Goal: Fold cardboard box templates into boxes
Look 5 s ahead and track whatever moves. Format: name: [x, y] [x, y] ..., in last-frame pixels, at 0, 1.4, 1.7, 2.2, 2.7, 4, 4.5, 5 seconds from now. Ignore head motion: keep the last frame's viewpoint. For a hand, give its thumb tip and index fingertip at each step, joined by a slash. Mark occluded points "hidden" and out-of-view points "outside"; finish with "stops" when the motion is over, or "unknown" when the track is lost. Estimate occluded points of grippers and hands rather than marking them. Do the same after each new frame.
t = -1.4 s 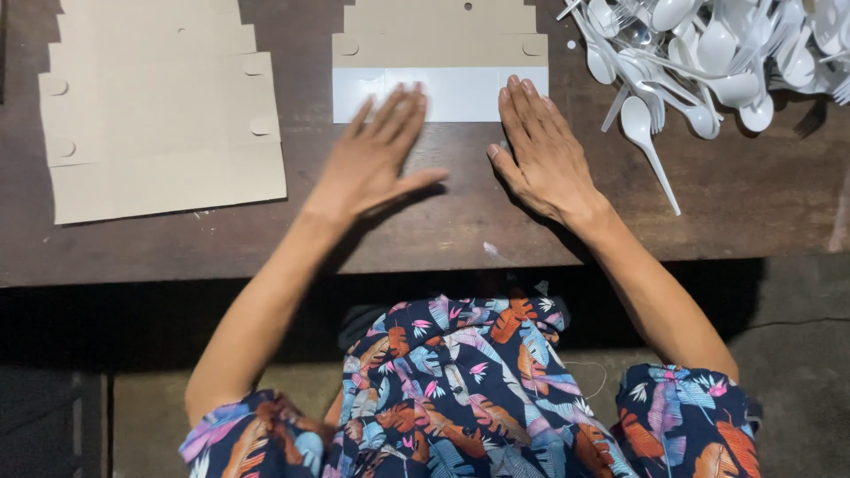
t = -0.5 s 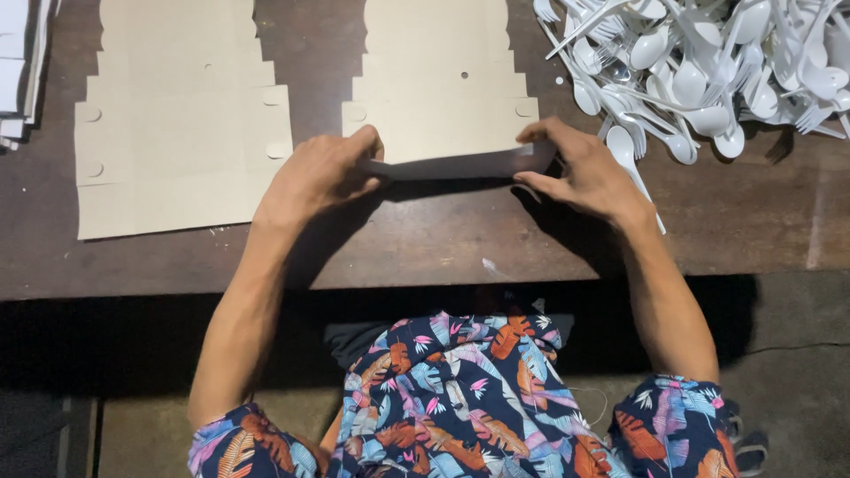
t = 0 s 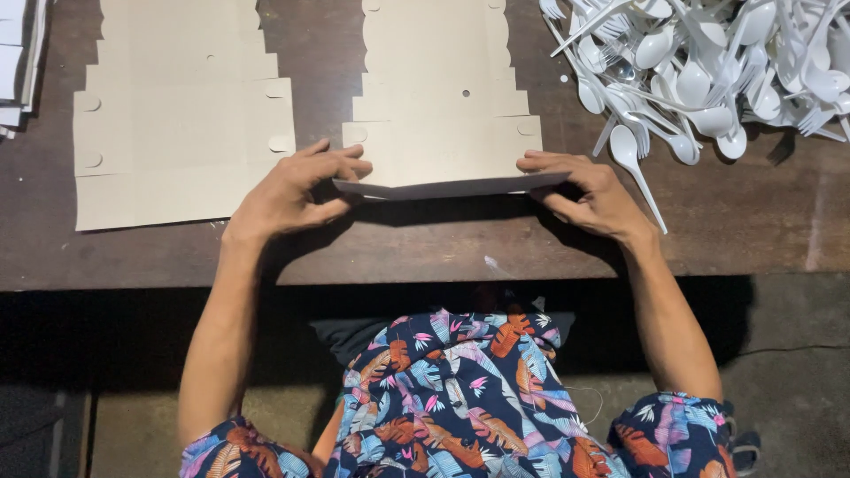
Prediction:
left hand: [352, 208]/[353, 191] [431, 146]/[429, 97] [433, 145]/[431, 95] [432, 142]/[431, 93] [496, 198]/[508, 149] [397, 182]/[409, 142] [394, 182]/[406, 148] [404, 97]/[367, 23]
right hand: [537, 195]/[527, 181] [507, 88]/[528, 80] [460, 141]/[463, 97] [497, 193]/[501, 134] [504, 188]/[507, 136] [442, 192]/[441, 142] [537, 186]/[547, 141] [509, 108]/[520, 64]

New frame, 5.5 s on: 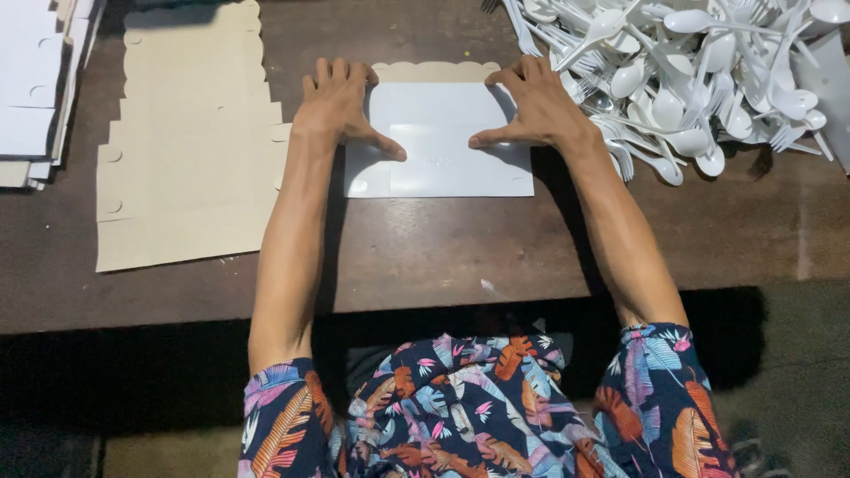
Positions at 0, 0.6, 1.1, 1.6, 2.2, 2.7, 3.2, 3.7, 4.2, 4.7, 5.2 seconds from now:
beige and white cardboard box template: [437, 133] [439, 145] [445, 139] [448, 161] [444, 178] [448, 134] [450, 165] [450, 179] [449, 173] [447, 174] [443, 178]
left hand: [404, 160]/[368, 85] [404, 173]/[371, 108] [401, 166]/[374, 77] [379, 237]/[371, 154] [402, 303]/[407, 229] [440, 239]/[416, 164] [397, 214]/[369, 145] [430, 167]/[405, 114] [425, 173]/[409, 117] [430, 166]/[407, 115] [504, 171]/[474, 102]
right hand: [473, 145]/[486, 81] [474, 161]/[495, 100] [488, 141]/[492, 62] [483, 105]/[499, 52] [483, 66]/[492, 58] [519, 5]/[527, 4] [516, 195]/[510, 186] [500, 243]/[495, 234] [403, 176]/[415, 113] [427, 159]/[443, 110] [460, 167]/[477, 113]

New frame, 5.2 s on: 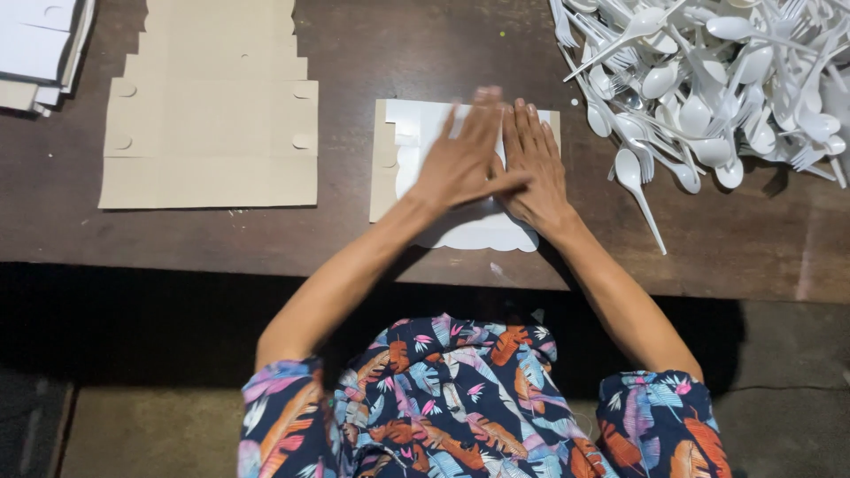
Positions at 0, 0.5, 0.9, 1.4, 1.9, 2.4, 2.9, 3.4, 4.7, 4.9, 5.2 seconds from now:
left hand: [530, 173]/[506, 98] [464, 158]/[439, 98] [451, 198]/[420, 95] [450, 199]/[415, 93] [404, 159]/[386, 148] [426, 162]/[407, 149] [449, 144]/[423, 89] [442, 130]/[419, 82] [450, 170]/[443, 107] [459, 165]/[442, 105] [468, 160]/[440, 105]
right hand: [483, 164]/[508, 110] [493, 150]/[516, 107] [444, 151]/[453, 107] [508, 157]/[526, 109] [502, 190]/[530, 113] [504, 184]/[530, 113] [528, 156]/[542, 99] [519, 107]/[543, 73] [414, 151]/[433, 98] [445, 145]/[460, 106] [490, 143]/[511, 105]

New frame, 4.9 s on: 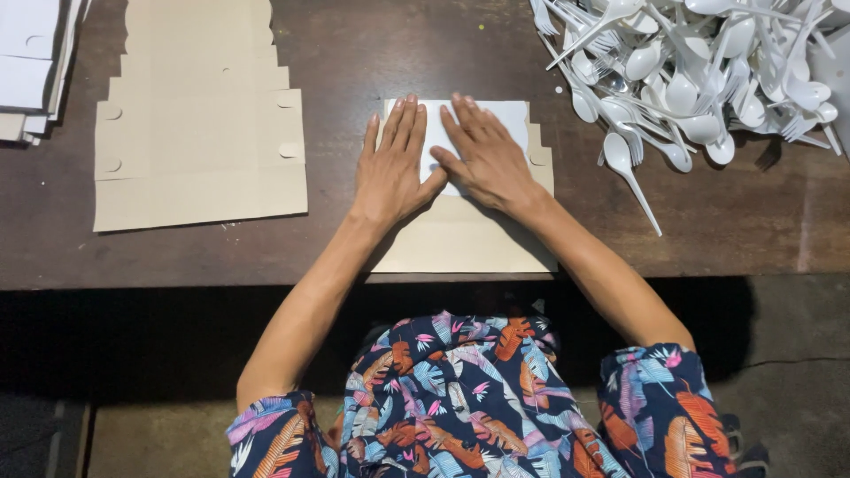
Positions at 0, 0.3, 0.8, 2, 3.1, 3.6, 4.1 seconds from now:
beige and white cardboard box template: [461, 187] [461, 187] [460, 187] [459, 185] [451, 212] [454, 202] [459, 205]
left hand: [444, 169]/[423, 111] [453, 164]/[421, 111] [522, 176]/[495, 104] [447, 178]/[413, 97] [425, 162]/[418, 133] [423, 83]/[393, 89] [439, 130]/[417, 79]
right hand: [428, 151]/[442, 110] [473, 145]/[493, 104] [496, 142]/[499, 101] [459, 144]/[460, 103] [503, 171]/[507, 145] [494, 83]/[513, 78] [485, 87]/[505, 74]

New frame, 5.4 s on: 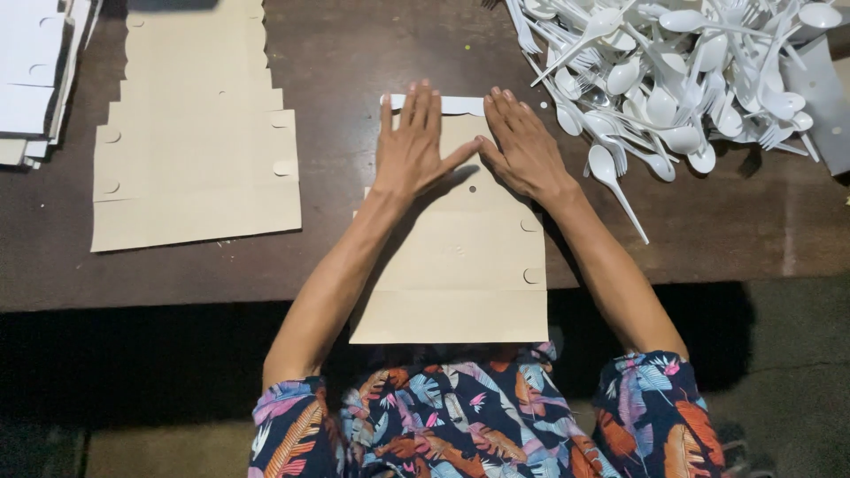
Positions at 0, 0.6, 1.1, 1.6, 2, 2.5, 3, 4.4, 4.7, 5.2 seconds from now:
left hand: [478, 147]/[438, 92] [436, 146]/[399, 100] [426, 153]/[392, 101] [423, 151]/[388, 101] [424, 155]/[367, 101] [422, 149]/[368, 92] [424, 139]/[372, 86] [397, 122]/[354, 61] [397, 124]/[385, 76] [391, 118]/[382, 77]
right hand: [478, 140]/[486, 97] [475, 137]/[486, 99] [417, 137]/[418, 103] [470, 135]/[473, 99] [490, 107]/[506, 99] [416, 121]/[431, 84] [414, 127]/[430, 83] [413, 126]/[418, 83] [417, 120]/[414, 82] [411, 121]/[405, 91]

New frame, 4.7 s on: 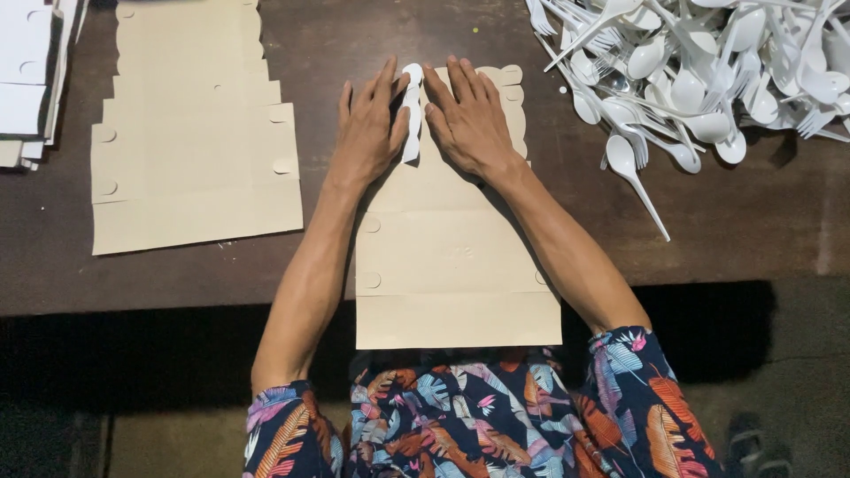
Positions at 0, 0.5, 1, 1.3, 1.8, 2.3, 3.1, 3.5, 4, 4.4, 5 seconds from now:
beige and white cardboard box template: [457, 211] [457, 209] [457, 211] [457, 208] [460, 213] [458, 210] [461, 199] [458, 200] [464, 195] [458, 189] [457, 187]
left hand: [406, 110]/[394, 60] [401, 104]/[390, 60] [411, 78]/[360, 36] [414, 136]/[371, 78] [410, 75]/[372, 39] [416, 144]/[379, 83] [409, 207]/[373, 160] [414, 211]/[391, 149] [412, 182]/[416, 144] [412, 138]/[400, 98] [413, 160]/[398, 114]
right hand: [427, 106]/[425, 65] [421, 107]/[415, 75] [422, 108]/[416, 72] [423, 109]/[417, 71] [424, 115]/[421, 77] [423, 113]/[419, 75] [414, 106]/[410, 72] [438, 161]/[412, 142] [426, 164]/[418, 137] [426, 159]/[421, 130] [427, 155]/[422, 128]

